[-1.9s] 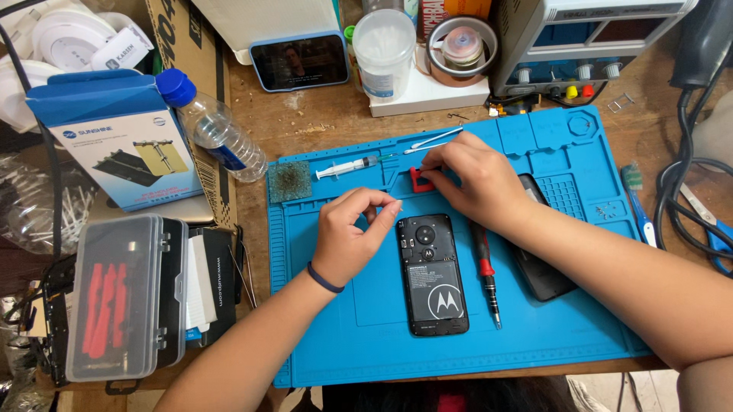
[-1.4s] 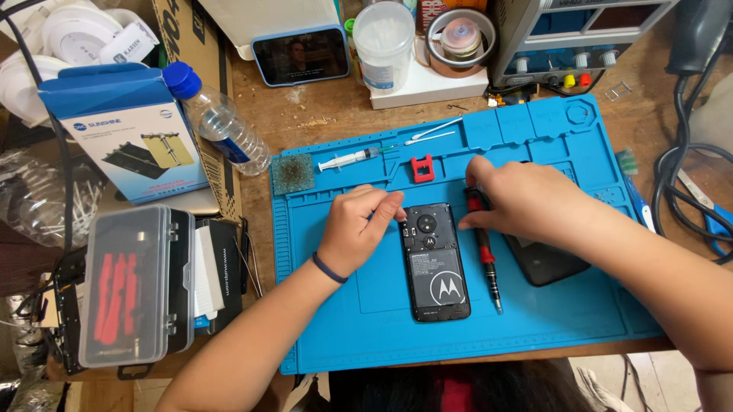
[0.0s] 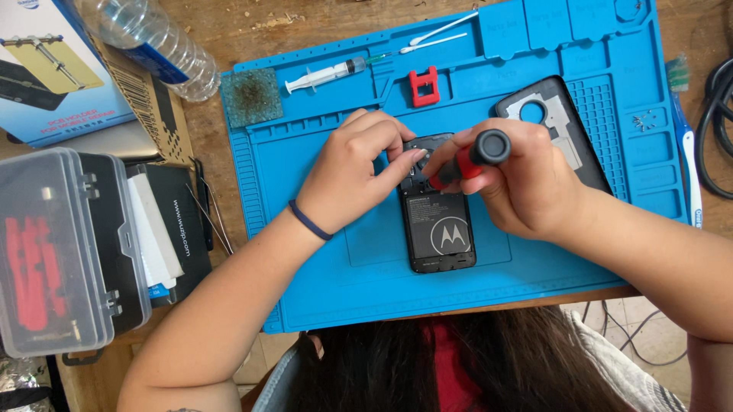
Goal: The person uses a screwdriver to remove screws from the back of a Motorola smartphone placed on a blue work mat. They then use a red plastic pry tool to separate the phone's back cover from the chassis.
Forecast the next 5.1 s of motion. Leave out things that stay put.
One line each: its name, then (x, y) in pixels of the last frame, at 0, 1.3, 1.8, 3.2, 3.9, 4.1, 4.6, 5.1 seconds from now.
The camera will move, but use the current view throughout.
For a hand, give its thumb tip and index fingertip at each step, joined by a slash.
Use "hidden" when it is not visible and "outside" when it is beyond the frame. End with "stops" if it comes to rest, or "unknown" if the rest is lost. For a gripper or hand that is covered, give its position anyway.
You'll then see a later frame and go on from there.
red and black precision screwdriver: (464, 164) (464, 164) (455, 175) (443, 162) (435, 162) (430, 157) (423, 135) (424, 148)
left hand: (420, 159)/(392, 170) (418, 160)/(390, 170) (415, 145)/(389, 164) (442, 201)/(470, 131) (447, 198)/(466, 124) (444, 192)/(461, 121) (435, 171)/(445, 98) (439, 180)/(451, 114)
right hand: (472, 191)/(455, 155) (467, 194)/(442, 171) (437, 207)/(435, 183) (454, 182)/(401, 193) (439, 184)/(399, 200) (431, 176)/(405, 188) (433, 160)/(409, 180) (431, 165)/(411, 188)

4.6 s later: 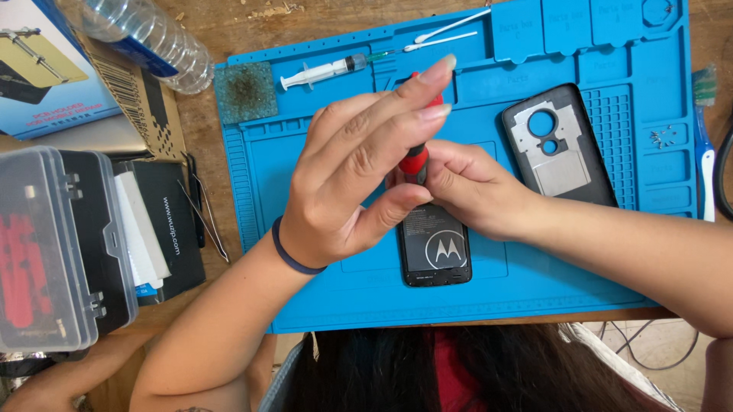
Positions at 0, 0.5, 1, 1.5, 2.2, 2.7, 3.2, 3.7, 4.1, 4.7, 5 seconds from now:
red and black precision screwdriver: (415, 160) (416, 173) (419, 177) (422, 186) (428, 194) (426, 192) (424, 190) hidden hidden hidden hidden
left hand: (424, 202)/(441, 121) (428, 211)/(447, 138) (428, 218)/(447, 147) (433, 226)/(450, 157) (442, 245)/(457, 164) (447, 244)/(457, 174) (439, 236)/(447, 165) (439, 241)/(458, 174) (453, 255)/(472, 196) (467, 276)/(484, 216) (463, 271)/(483, 214)
right hand: (429, 177)/(405, 192) (427, 180)/(407, 200) (433, 189)/(406, 201) (429, 203)/(398, 205) (430, 191)/(413, 221) (445, 204)/(409, 211) (425, 207)/(408, 190) (420, 207)/(412, 215) (425, 204)/(424, 194) (443, 221)/(405, 208) (431, 212)/(403, 192)

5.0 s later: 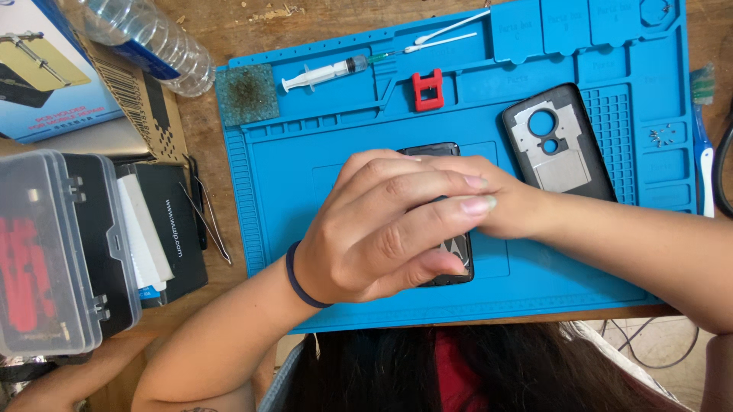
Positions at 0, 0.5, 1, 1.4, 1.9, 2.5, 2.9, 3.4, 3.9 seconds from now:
red and black precision screwdriver: hidden (448, 163) (485, 82) (476, 89) (476, 81) (468, 96) (469, 95) (469, 90) (502, 79)
left hand: (468, 271)/(487, 213) (447, 233)/(430, 157) (420, 211)/(415, 202) (423, 208)/(417, 203) (425, 207)/(418, 200) (429, 205)/(418, 201) (429, 203)/(419, 201) (443, 199)/(421, 197) (403, 115)/(398, 128)
right hand: (434, 212)/(405, 192) (442, 201)/(421, 186) (483, 108)/(451, 113) (474, 110)/(443, 116) (472, 108)/(442, 115) (473, 103)/(438, 111) (473, 102)/(439, 112) (473, 100)/(437, 111) (513, 81)/(467, 98)

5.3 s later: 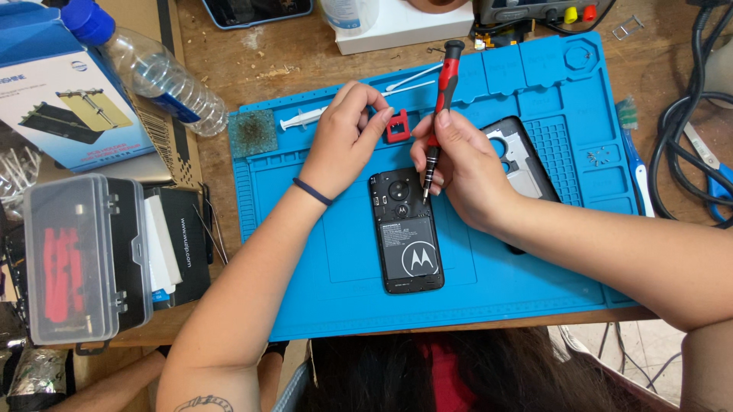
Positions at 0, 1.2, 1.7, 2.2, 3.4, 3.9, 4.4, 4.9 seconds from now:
red and black precision screwdriver: (440, 120) (433, 120) (434, 122) (433, 121) (404, 141) (407, 168) (414, 153) (414, 153)
left hand: (388, 115)/(387, 116) (394, 123)/(394, 129) (399, 123)/(398, 138) (401, 120)/(395, 129) (353, 101)/(361, 110) (326, 85)/(337, 92) (369, 116)/(375, 122) (415, 155)/(425, 155)
right hand: (445, 117)/(415, 137) (440, 120)/(411, 138) (442, 119)/(412, 137) (440, 120)/(411, 138) (406, 167)/(400, 172) (402, 184)/(393, 164) (403, 177)/(404, 137) (419, 167)/(430, 159)

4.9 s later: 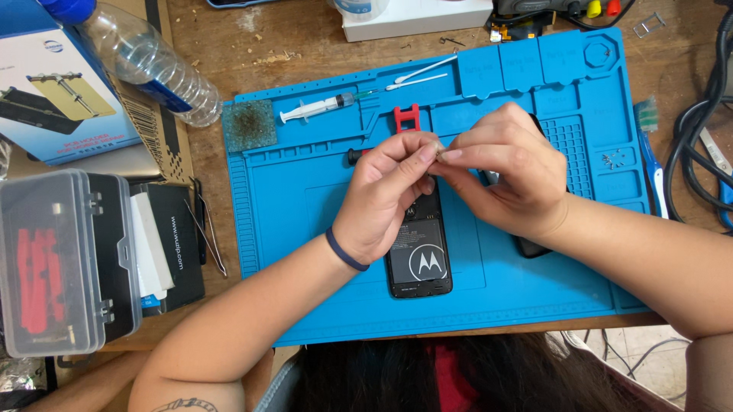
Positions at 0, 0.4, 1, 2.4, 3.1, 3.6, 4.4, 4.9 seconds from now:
red and black precision screwdriver: (431, 153) (431, 153) hidden hidden (423, 156) (470, 94) (488, 89) (486, 90)
left hand: (430, 156)/(439, 156) (428, 160)/(436, 169) (427, 158)/(433, 165) (424, 149)/(426, 150) (377, 101)/(371, 103) (351, 91)/(361, 114) (397, 110)/(402, 107) (400, 111)/(402, 106)
right hand: (435, 169)/(450, 162) (433, 167)/(450, 160) (434, 163)/(464, 166) (426, 154)/(454, 149) (420, 159)/(429, 133) (491, 89)/(457, 87) (514, 83)/(469, 120) (511, 86)/(465, 120)

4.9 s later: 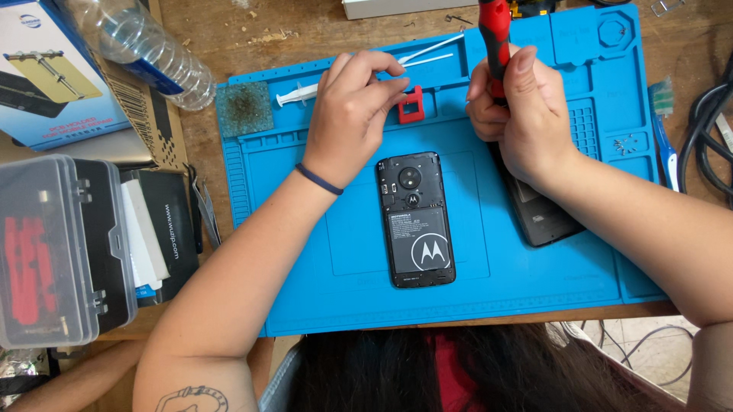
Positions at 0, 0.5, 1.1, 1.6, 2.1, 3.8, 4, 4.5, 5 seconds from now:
red and black precision screwdriver: (498, 69) (516, 58) (512, 70) (502, 75) (517, 77) (541, 58) (526, 104) (527, 116) (532, 113)
black Motorola smartphone with exposed battery: (416, 220) (416, 220) (419, 228) (476, 350) (483, 264) (419, 231) stops
left hand: (404, 92)/(406, 87) (417, 129)/(400, 86) (428, 240)/(397, 186) (422, 368)/(421, 348) (472, 303)/(455, 292) (436, 204)/(415, 167) (438, 234)/(419, 163) (434, 236)/(409, 163) (432, 256)/(397, 172)
right hand: (525, 64)/(473, 102) (540, 52)/(504, 60) (533, 60)/(500, 67) (524, 62)/(492, 71) (540, 52)/(519, 43) (520, 86)/(557, 82) (529, 113)/(542, 90) (534, 160)/(538, 117) (537, 166)/(523, 100)

